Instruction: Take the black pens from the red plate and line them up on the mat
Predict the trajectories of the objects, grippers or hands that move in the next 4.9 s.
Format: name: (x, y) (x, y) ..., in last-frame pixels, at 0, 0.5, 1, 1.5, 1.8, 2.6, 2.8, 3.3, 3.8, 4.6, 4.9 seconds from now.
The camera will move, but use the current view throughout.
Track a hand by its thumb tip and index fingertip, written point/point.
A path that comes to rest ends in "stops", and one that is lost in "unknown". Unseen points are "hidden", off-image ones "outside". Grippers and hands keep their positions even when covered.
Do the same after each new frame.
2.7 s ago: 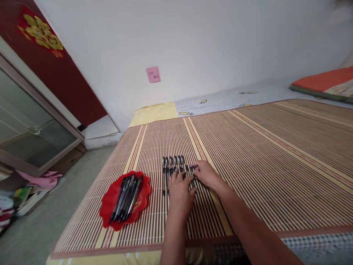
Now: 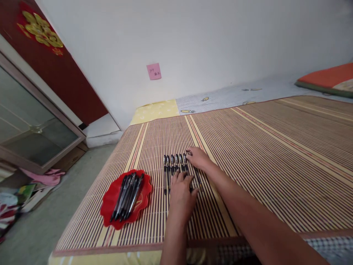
black pen: hidden hidden hidden hidden hidden hidden hidden hidden hidden (132, 185) (173, 153)
left hand: (196, 188)/(193, 176) (190, 184)/(190, 176) (189, 183)/(190, 175) (188, 185)/(189, 176) (189, 185)/(190, 176) (193, 192)/(191, 177) (193, 191)/(190, 176) (191, 189)/(188, 176) (184, 179)/(186, 177) (135, 186)/(134, 187) (178, 153)/(171, 153)
right hand: (189, 157)/(186, 152) (198, 168)/(195, 162) (195, 172)/(193, 169) (189, 169)/(188, 168) (193, 170)/(191, 170) (192, 172)/(188, 169) (192, 171)/(188, 169) (191, 171)/(188, 172) (196, 162)/(192, 160) (213, 146)/(208, 145) (214, 144)/(209, 144)

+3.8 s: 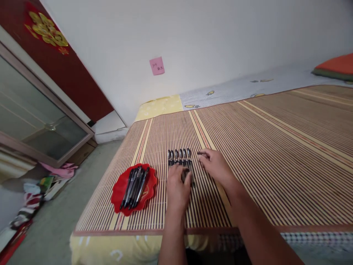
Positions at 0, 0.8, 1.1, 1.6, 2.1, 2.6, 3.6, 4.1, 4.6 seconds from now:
black pen: hidden (137, 178) (176, 147) (195, 164) (201, 164) (204, 172) (167, 161) (168, 161) (170, 162)
black and clear pen cap: hidden hidden (172, 130) (197, 152) (203, 148) (235, 136) (194, 152) stops
left hand: (187, 173)/(188, 170) (140, 178)/(139, 179) (179, 147)/(174, 147) (201, 161)/(194, 164) (203, 159)/(202, 166) (207, 164)/(204, 172) (168, 154)/(165, 153) (170, 154)/(166, 153) (173, 155)/(170, 154)
right hand: (199, 156)/(195, 154) (215, 140)/(210, 140) (216, 138)/(211, 138) (198, 151)/(195, 152) (201, 149)/(201, 150) (233, 134)/(231, 138) (194, 150)/(194, 151) stops

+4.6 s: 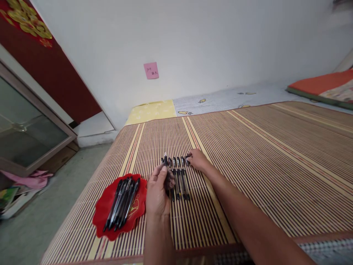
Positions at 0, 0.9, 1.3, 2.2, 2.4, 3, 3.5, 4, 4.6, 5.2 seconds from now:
black pen: (166, 174) (170, 177) (177, 176) (190, 184) (191, 185) (179, 188) (179, 176) (191, 189) (190, 187) (191, 186)
thin pen refill: hidden hidden hidden hidden hidden (219, 155) (186, 169) (199, 179) (195, 178) hidden
left hand: (169, 167)/(165, 165) (172, 167)/(168, 167) (181, 169)/(177, 167) (193, 170)/(192, 176) (196, 172)/(192, 177) (184, 172)/(182, 180) (177, 168)/(181, 168) (190, 170)/(190, 175) (187, 184)/(191, 176) (190, 189)/(194, 181)
right hand: (187, 159)/(186, 159) (187, 159)/(186, 159) (182, 155)/(180, 158) (191, 161)/(189, 164) (192, 161)/(191, 163) (227, 142)/(227, 144) (188, 155)/(185, 158) (190, 163)/(192, 167) (189, 166)/(189, 169) (193, 173)/(189, 170)

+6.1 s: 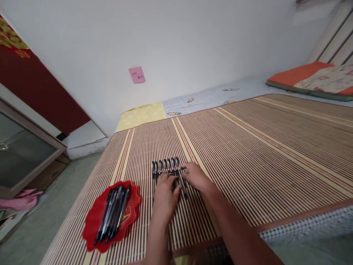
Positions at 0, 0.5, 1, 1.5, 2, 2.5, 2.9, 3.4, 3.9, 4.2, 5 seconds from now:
left hand: (177, 184)/(179, 178) (167, 179)/(168, 174) (175, 184)/(174, 176) (183, 192)/(180, 177) (183, 189)/(180, 176) (172, 181)/(170, 174) (172, 182)/(172, 175) (182, 190)/(181, 177) (182, 189)/(181, 178) (181, 189)/(181, 178) (179, 188)/(180, 178)

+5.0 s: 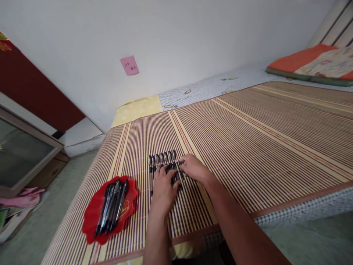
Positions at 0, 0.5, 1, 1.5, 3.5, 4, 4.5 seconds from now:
left hand: (176, 180)/(177, 170) (179, 183)/(182, 177) (179, 183)/(181, 176) (177, 180)/(180, 174) (150, 177)/(153, 179) unknown
right hand: (183, 167)/(180, 169) (183, 166)/(179, 168) (181, 167)/(179, 169) (182, 166)/(179, 169) (143, 188)/(145, 191) (107, 228)/(106, 211) outside

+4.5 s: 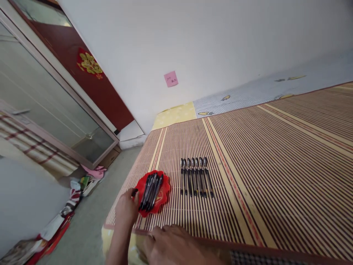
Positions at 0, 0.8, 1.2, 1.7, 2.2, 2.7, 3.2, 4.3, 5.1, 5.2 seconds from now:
black pen: hidden (163, 178) (203, 168) (183, 168) (176, 168) (176, 168) (176, 168) (176, 168) (183, 170) (186, 171)
black and clear pen cap: hidden (164, 162) (208, 152) (233, 146) (210, 157) (207, 158) (208, 158) (210, 159) (209, 161) hidden
left hand: (137, 192)/(138, 191) (164, 180)/(165, 178) (206, 166)/(205, 169) (187, 162)/(184, 164) (178, 161)/(176, 163) (179, 162)/(177, 164) (178, 162)/(177, 164) (178, 162)/(176, 164) (184, 163)/(183, 165) (189, 164)/(187, 165)
right hand: (148, 256)/(146, 254) (195, 164)/(189, 165) (204, 154)/(202, 155) (232, 147)/(230, 147) (211, 159)/(211, 160) (206, 162)/(206, 160) (208, 163)/(205, 161) (212, 164)/(206, 159) (203, 154)/(202, 151) (199, 153)/(198, 152)

